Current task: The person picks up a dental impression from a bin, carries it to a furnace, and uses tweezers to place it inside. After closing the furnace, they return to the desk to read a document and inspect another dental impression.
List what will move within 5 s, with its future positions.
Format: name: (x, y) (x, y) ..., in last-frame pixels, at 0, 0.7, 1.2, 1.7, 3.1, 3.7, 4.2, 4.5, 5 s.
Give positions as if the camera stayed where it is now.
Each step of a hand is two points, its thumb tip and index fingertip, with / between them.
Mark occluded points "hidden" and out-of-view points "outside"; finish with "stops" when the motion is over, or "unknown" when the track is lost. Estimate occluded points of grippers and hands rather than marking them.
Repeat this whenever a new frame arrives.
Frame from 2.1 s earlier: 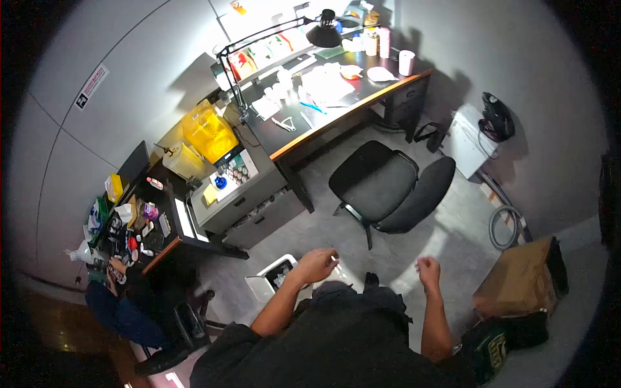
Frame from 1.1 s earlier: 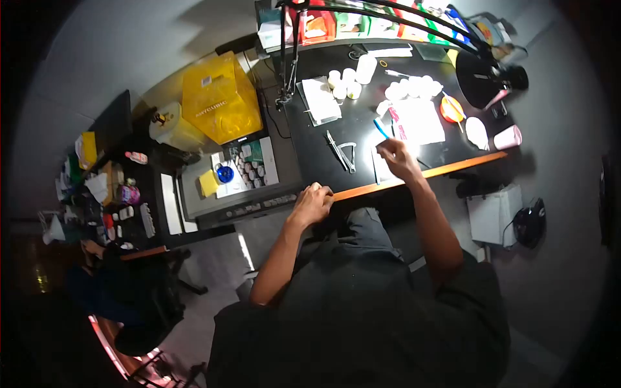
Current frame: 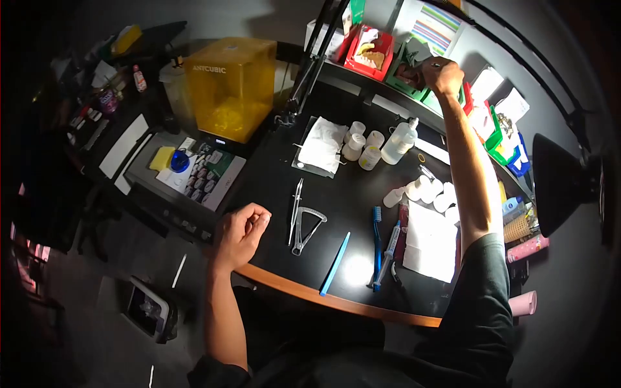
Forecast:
folded white paper slip: (418, 52) (427, 52) (426, 51) (405, 142) (413, 192) (414, 193) (411, 190) (413, 200) (414, 200)
left hand: (267, 215)/(265, 219) (304, 186)/(301, 190) (387, 139)/(381, 144) (379, 146)/(380, 126) (392, 206)/(411, 162) (390, 204)/(413, 162) (387, 203)/(406, 165) (394, 191)/(405, 178) (392, 190)/(402, 185)
right hand: (424, 65)/(427, 64) (449, 60)/(447, 59) (444, 54)/(445, 61) (429, 135)/(431, 145) (430, 212)/(435, 202) (430, 212)/(433, 203) (429, 217)/(429, 202) (440, 210)/(431, 202) (429, 212)/(434, 199)

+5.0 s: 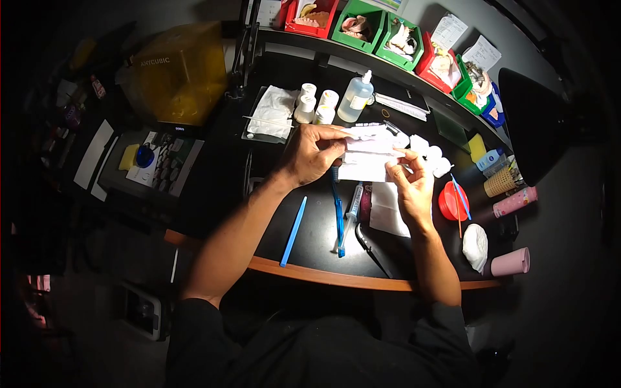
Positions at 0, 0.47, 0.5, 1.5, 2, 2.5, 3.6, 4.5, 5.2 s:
folded white paper slip: (370, 154) (368, 155) (368, 156) (355, 143) (357, 145) (356, 144) (357, 146) (359, 151) (366, 129)
left hand: (341, 146)/(353, 140) (347, 151)/(351, 145) (347, 152)/(351, 146) (325, 115)/(329, 124) (327, 114)/(325, 134) (326, 115)/(326, 132) (328, 114)/(322, 134) (318, 110)/(328, 113) (343, 152)/(352, 110)
right hand: (390, 166)/(394, 151) (388, 168)/(394, 152) (388, 168)/(393, 152) (389, 176)/(388, 158) (389, 176)/(388, 158) (388, 176)/(387, 159) (387, 177)/(386, 159) (389, 177)/(388, 159) (415, 149)/(408, 135)

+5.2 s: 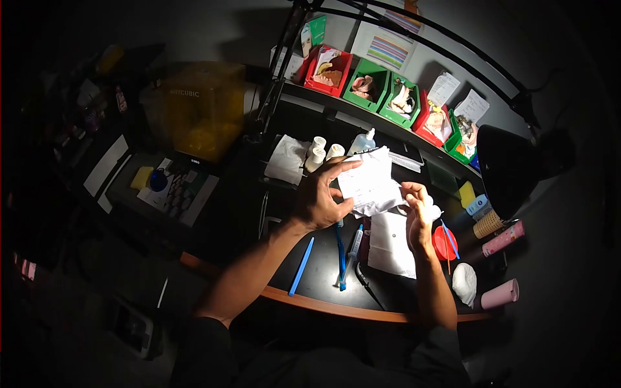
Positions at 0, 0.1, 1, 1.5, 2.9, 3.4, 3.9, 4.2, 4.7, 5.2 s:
folded white paper slip: (369, 181) (369, 181) (358, 158) (365, 181) (375, 55) (374, 67) (374, 69) (372, 64) (375, 55) (374, 54)
left hand: (350, 200)/(360, 165) (351, 201)/(360, 165) (343, 183)/(341, 147) (350, 187)/(350, 167) (341, 196)/(344, 188) (341, 202)/(341, 200) stops
right hand: (408, 198)/(403, 186) (401, 192)/(406, 177) (373, 182)/(373, 144) (362, 177)/(368, 167) (381, 63)/(378, 50) (370, 81)/(379, 67) (372, 82)/(383, 71) (370, 78)/(380, 64) (380, 67)/(388, 62) (382, 60)/(391, 63)

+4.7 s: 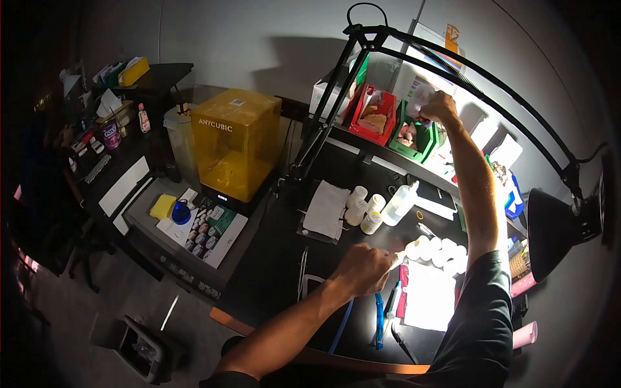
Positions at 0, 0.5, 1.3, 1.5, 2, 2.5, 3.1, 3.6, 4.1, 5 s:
folded white paper slip: (418, 98) (419, 97) (418, 122) stops
orange and purple dental impression on green tray: hidden (427, 111) (433, 111) (441, 108) (447, 133) (421, 231) (422, 280) (423, 286) (415, 275) (420, 289)
left hand: (386, 266)/(385, 264) (386, 266)/(387, 263) (387, 267)/(385, 266) (388, 267)/(386, 265) (387, 265)/(383, 264) (405, 250)/(395, 213) (414, 279)/(419, 265) (413, 283)/(417, 273) (406, 273)/(411, 262) (410, 292)/(412, 273)
right hand: (425, 113)/(432, 107) (428, 106)/(436, 109) (430, 97)/(429, 104) (442, 94)/(440, 101) (444, 133)/(445, 134) (432, 238)/(434, 232) (427, 309)/(432, 285) (428, 308)/(436, 291) outside (433, 367)/(442, 361)

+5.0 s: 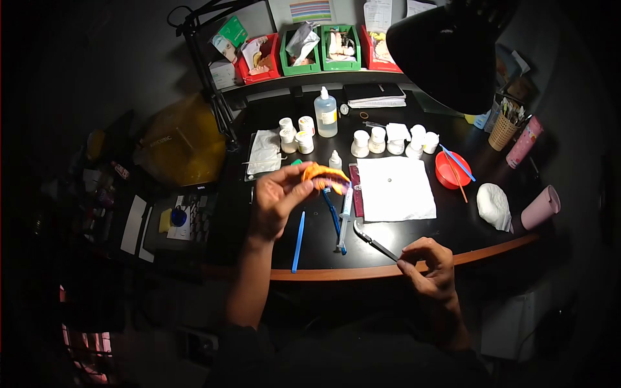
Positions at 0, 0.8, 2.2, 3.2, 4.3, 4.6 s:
orange and purple dental impression on green tray: (326, 178) (344, 260) (338, 262) stops
left hand: (309, 183)/(311, 166) (335, 268)/(331, 250) (331, 267)/(326, 249) (331, 268)/(327, 249) (331, 268)/(327, 249) (330, 266)/(323, 246)
right hand: (400, 262)/(404, 252) (359, 272)/(359, 250) (368, 263)/(362, 246) (398, 173)/(398, 173) (395, 177)/(386, 162) (403, 178)/(394, 167)

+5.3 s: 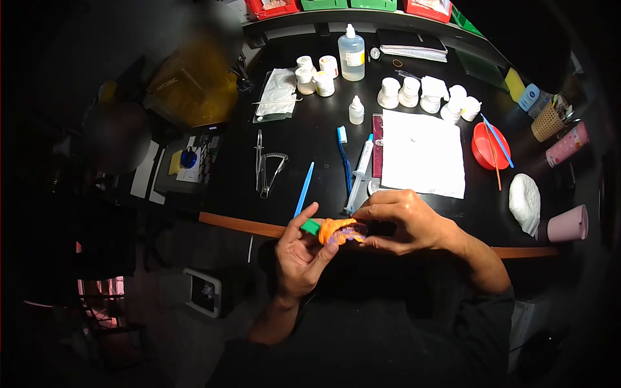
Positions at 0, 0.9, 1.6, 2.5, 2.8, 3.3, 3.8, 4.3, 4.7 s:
orange and purple dental impression on green tray: (340, 231) (201, 217) (112, 378) outside outside outside outside hidden hidden
left hand: (334, 245)/(315, 205) (190, 247)/(195, 229) outside/(121, 387) unknown
right hand: (367, 243)/(359, 219) (247, 210)/(237, 201) (101, 368)/(109, 372) unknown

